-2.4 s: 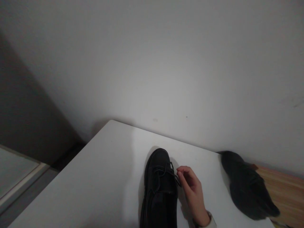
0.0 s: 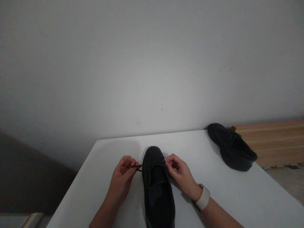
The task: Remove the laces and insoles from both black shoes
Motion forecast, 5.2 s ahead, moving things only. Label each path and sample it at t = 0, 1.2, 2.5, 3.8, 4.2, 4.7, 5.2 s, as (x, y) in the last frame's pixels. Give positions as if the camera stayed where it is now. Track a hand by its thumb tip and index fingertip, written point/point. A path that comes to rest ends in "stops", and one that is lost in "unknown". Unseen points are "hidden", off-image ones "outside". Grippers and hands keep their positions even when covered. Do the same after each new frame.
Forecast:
black shoelace: (153, 165) (153, 163) (158, 166) (171, 162) (176, 161) (178, 165) (173, 171)
left hand: (138, 166)/(132, 165) (136, 165)/(140, 159) (144, 173)/(147, 172) (143, 173)/(147, 171) (143, 173)/(147, 170) (143, 169)/(146, 165) (144, 168)/(146, 170)
right hand: (165, 163)/(166, 166) (168, 160)/(168, 164) (168, 158)/(167, 161) (185, 152)/(184, 152) (198, 148)/(188, 150) (209, 150)/(208, 148) (179, 165)/(177, 149)

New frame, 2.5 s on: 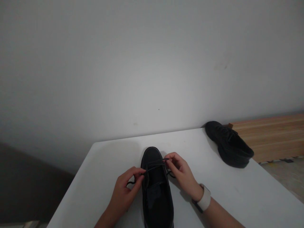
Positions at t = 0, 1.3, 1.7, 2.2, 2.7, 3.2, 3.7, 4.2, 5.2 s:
black shoelace: (155, 167) (169, 162) (174, 161) (176, 165) (171, 172) (141, 159) (128, 156) (130, 175) (134, 164)
left hand: (141, 175)/(145, 173) (141, 175)/(145, 173) (141, 174)/(145, 172) (141, 170)/(144, 167) (142, 170)/(143, 172) (125, 163)/(126, 163) (104, 160)/(106, 159) (112, 160)/(112, 165) (132, 166)/(132, 175)
right hand: (166, 159)/(165, 161) (182, 152)/(182, 151) (196, 147)/(186, 149) (207, 149)/(205, 147) (177, 165)/(175, 149) (177, 169)/(171, 152) (167, 167)/(165, 153) (166, 168)/(164, 156) (167, 168)/(161, 160)

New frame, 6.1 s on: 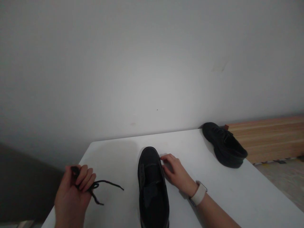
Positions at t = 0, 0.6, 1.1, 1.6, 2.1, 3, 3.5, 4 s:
black leather shoe: (153, 187) (153, 189) (154, 190) (154, 190) (153, 189) (139, 187) (139, 186) (141, 184)
black shoelace: (95, 186) (101, 200) (89, 212) stops
dark gray insole: hidden hidden hidden hidden (141, 193) (141, 193) (141, 193) (143, 180)
left hand: (76, 162)/(76, 177) (97, 191)/(98, 185) (140, 191)/(144, 175) (152, 170)/(154, 165) (148, 154)/(150, 154) (134, 156)/(141, 158) stops
right hand: (165, 166)/(160, 161) (165, 166)/(160, 161) (166, 164)/(161, 160) (164, 164)/(160, 162) (163, 163)/(160, 163) (173, 182)/(171, 183) (155, 213)/(146, 225) (153, 195)/(149, 202)

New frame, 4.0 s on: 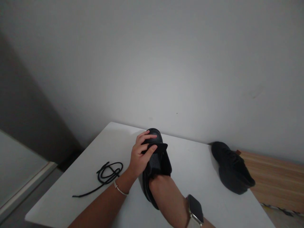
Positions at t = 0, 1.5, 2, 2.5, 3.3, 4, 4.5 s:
black leather shoe: (157, 166) (154, 171) (155, 178) (154, 178) (154, 178) (156, 174) (149, 175)
dark gray insole: (155, 166) (159, 174) (125, 177) (97, 180) (92, 181) stops
left hand: (155, 145)/(158, 149) (157, 145)/(161, 151) (156, 145)/(157, 151) (156, 145)/(158, 151) (156, 144)/(158, 148) (154, 197)/(154, 179) (144, 189)/(135, 183)
right hand: (157, 183)/(151, 187) (160, 179)/(154, 182) unknown

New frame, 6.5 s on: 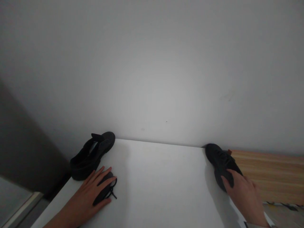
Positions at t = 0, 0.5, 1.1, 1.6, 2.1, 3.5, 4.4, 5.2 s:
black leather shoe: (223, 167) (179, 178) (154, 181) (155, 181) (154, 186) stops
black shoelace: (224, 158) (224, 158) (158, 174) (157, 177) (157, 177) (165, 180) (157, 175) (157, 174)
left hand: (107, 195)/(116, 177) (119, 186)/(126, 171) (153, 173)/(158, 169) (151, 174)/(159, 169) (152, 175)/(158, 172) (151, 173)/(157, 172) (134, 153)/(137, 157) (149, 168)/(149, 170)
right hand: (223, 175)/(227, 171) (174, 194)/(170, 197) (163, 178)/(160, 178) (163, 182)/(160, 170) (161, 178)/(158, 172) (174, 177)/(171, 176) (163, 173)/(162, 170) (166, 171)/(164, 174)

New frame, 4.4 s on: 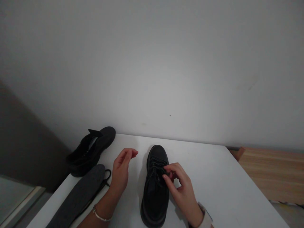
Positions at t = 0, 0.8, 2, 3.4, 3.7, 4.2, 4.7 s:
left hand: (133, 151)/(137, 155) (150, 168)/(150, 171) (150, 167)/(148, 165) (150, 166)/(152, 166) (151, 166)/(153, 166) (149, 165)/(151, 167) (148, 168)/(149, 167)
right hand: (166, 174)/(164, 171) (169, 172)/(166, 175) (173, 168)/(171, 164) (167, 170)/(167, 169) (166, 170)/(167, 171) (168, 169)/(168, 172) (170, 170)/(170, 170)

